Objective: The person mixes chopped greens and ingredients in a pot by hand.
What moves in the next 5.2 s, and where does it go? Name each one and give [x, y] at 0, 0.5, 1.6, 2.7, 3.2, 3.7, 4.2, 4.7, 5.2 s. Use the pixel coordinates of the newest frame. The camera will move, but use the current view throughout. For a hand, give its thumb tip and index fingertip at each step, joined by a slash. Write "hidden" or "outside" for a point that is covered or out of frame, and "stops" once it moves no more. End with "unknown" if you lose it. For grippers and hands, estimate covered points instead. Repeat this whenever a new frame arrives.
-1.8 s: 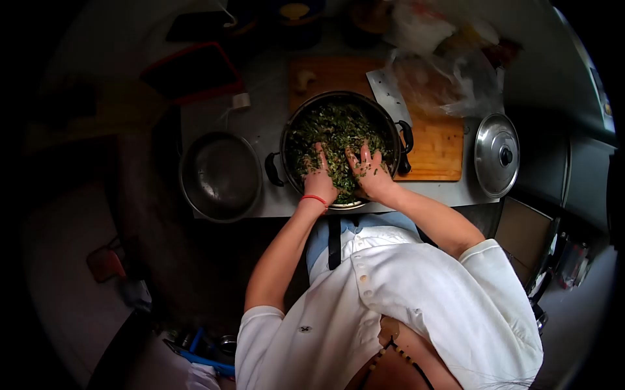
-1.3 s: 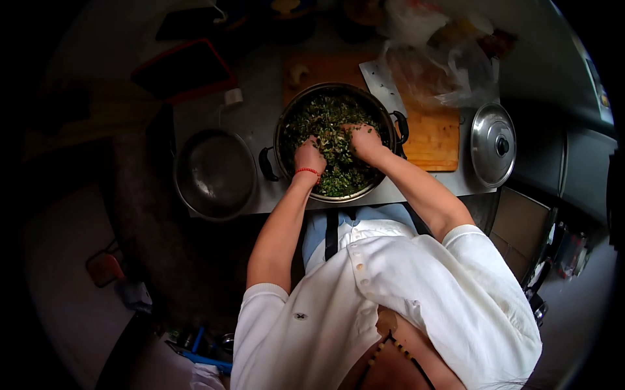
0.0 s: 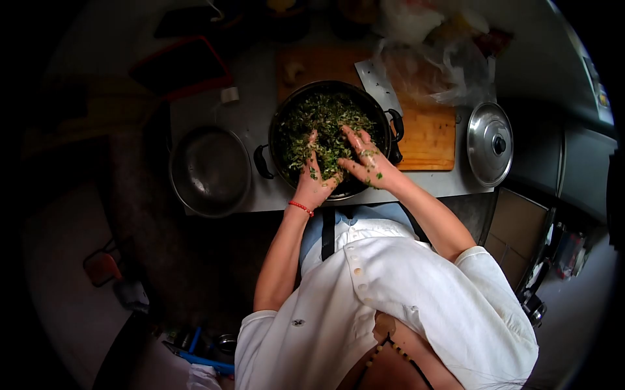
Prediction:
left hand: [337, 172]/[314, 136] [318, 155]/[319, 137] [318, 160]/[317, 139] [322, 155]/[303, 128] [311, 121]/[301, 109] [334, 174]/[324, 130] [313, 154]/[312, 144] [314, 142]/[290, 127] [296, 109]/[294, 116]
right hand: [345, 163]/[346, 128] [346, 142]/[330, 126] [350, 145]/[337, 132] [348, 146]/[332, 121] [329, 112]/[316, 104] [358, 157]/[346, 148] [344, 136]/[333, 133] [351, 123]/[351, 98] [320, 107]/[313, 104]

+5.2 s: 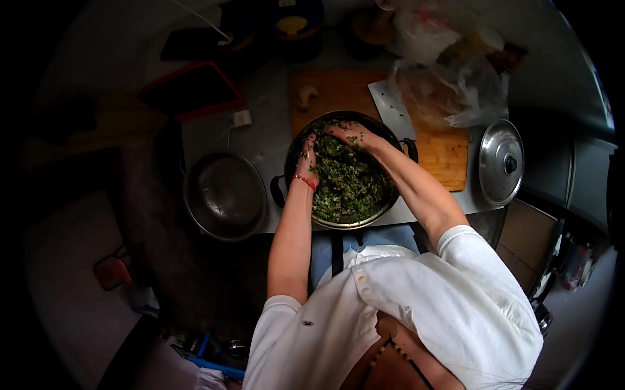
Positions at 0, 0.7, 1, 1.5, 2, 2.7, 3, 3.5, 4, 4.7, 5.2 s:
left hand: [310, 137]/[307, 142] [338, 188]/[333, 159] [340, 186]/[330, 159] [315, 139]/[309, 143] [349, 198]/[339, 169] [336, 178]/[333, 158] [338, 192]/[335, 166] [310, 144]/[308, 148] [333, 160]/[332, 149] [334, 188]/[331, 185] [333, 184]/[331, 167]
right hand: [334, 134]/[327, 130] [358, 178]/[356, 170] [357, 177]/[351, 163] [361, 133]/[358, 126] [364, 192]/[358, 166] [360, 181]/[354, 175] [369, 193]/[364, 169] [378, 147]/[376, 148] [358, 153]/[356, 151] [354, 187]/[349, 170] [365, 184]/[365, 166]

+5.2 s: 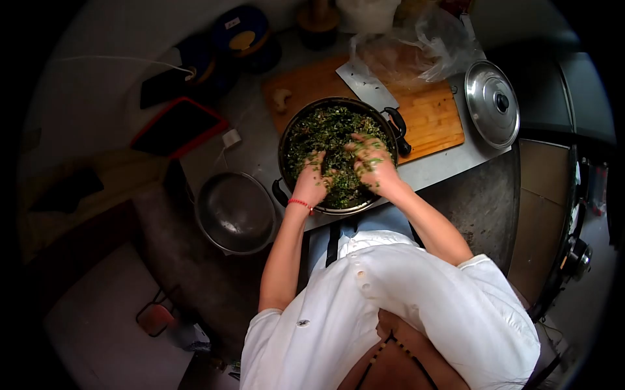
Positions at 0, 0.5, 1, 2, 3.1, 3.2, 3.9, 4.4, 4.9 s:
left hand: [327, 171]/[321, 157] [297, 136]/[292, 134] [333, 173]/[324, 150] [328, 177]/[325, 172] [331, 167]/[335, 139] [321, 187]/[327, 167] [319, 173]/[317, 170] [314, 141]/[310, 149] [329, 111]/[323, 117]
right hand: [357, 162]/[351, 145] [344, 121]/[343, 115] [347, 157]/[341, 145] [352, 166]/[345, 157] [365, 152]/[358, 145] [343, 199]/[338, 186] [344, 194]/[338, 187] [360, 185]/[366, 178] [368, 141]/[364, 134]

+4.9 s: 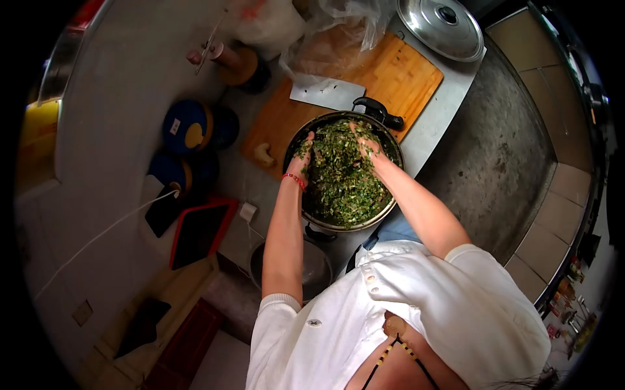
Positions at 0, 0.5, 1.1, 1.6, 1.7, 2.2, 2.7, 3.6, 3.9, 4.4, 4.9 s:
chopped greens mixture: [344, 172] [349, 183] [344, 170] [346, 174] [346, 175] [340, 177] [339, 177] [340, 185] [343, 192] [346, 184] [343, 176]
left hand: [307, 139]/[308, 145] [328, 188]/[334, 181] [331, 188]/[330, 190] [330, 197]/[327, 196] [328, 189]/[327, 196] [334, 191]/[336, 196] [335, 191]/[338, 192] [362, 194]/[359, 197] [353, 213]/[349, 214] [321, 210]/[321, 214] [327, 189]/[327, 186]
right hand: [358, 140]/[352, 136] [365, 211]/[358, 201] [366, 192]/[361, 191] [342, 182]/[341, 179] [328, 173]/[329, 175] [343, 143]/[348, 141] [332, 149]/[333, 148] [312, 189]/[301, 190] [322, 200]/[309, 205] [358, 207]/[341, 219] [387, 177]/[368, 186]

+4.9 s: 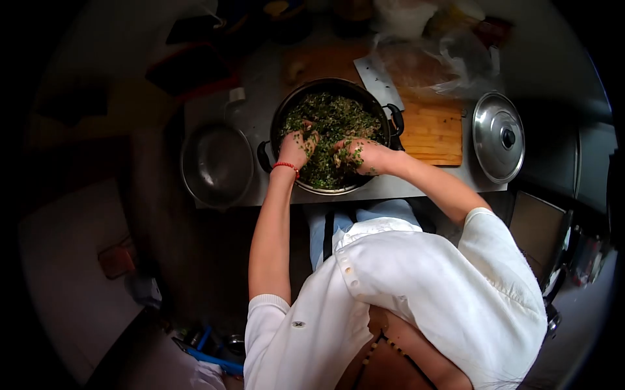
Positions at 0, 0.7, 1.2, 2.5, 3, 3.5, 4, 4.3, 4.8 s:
left hand: [308, 135]/[310, 135] [308, 132]/[310, 129] [305, 132]/[309, 127] [312, 121]/[314, 122] [312, 120]/[308, 122] [321, 144]/[317, 133] [309, 135]/[306, 137] [309, 143]/[307, 142] [312, 156]/[309, 152]
right hand: [358, 168]/[340, 158] [359, 103]/[357, 102] [374, 149]/[374, 144] [335, 153]/[338, 137] [346, 145]/[348, 139] [346, 162]/[344, 139] [343, 151]/[329, 125] [330, 126]/[322, 108] [336, 175]/[331, 146]

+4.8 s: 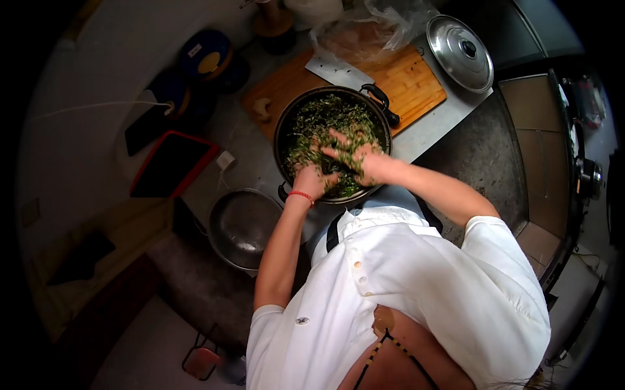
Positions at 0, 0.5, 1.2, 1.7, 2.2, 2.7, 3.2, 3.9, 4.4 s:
left hand: [328, 172]/[322, 170] [315, 156]/[312, 155] [312, 157]/[309, 160] [325, 186]/[322, 176] [320, 162]/[313, 152] [318, 173]/[316, 169] [327, 168]/[320, 162] [333, 150]/[335, 150] [323, 153]/[326, 155]
right hand: [361, 175]/[341, 154] [347, 140]/[338, 134] [333, 145]/[327, 136] [363, 168]/[352, 154] [352, 155]/[343, 149] [341, 170]/[335, 158] [351, 164]/[336, 146] [354, 162]/[349, 159] [342, 144]/[340, 143]

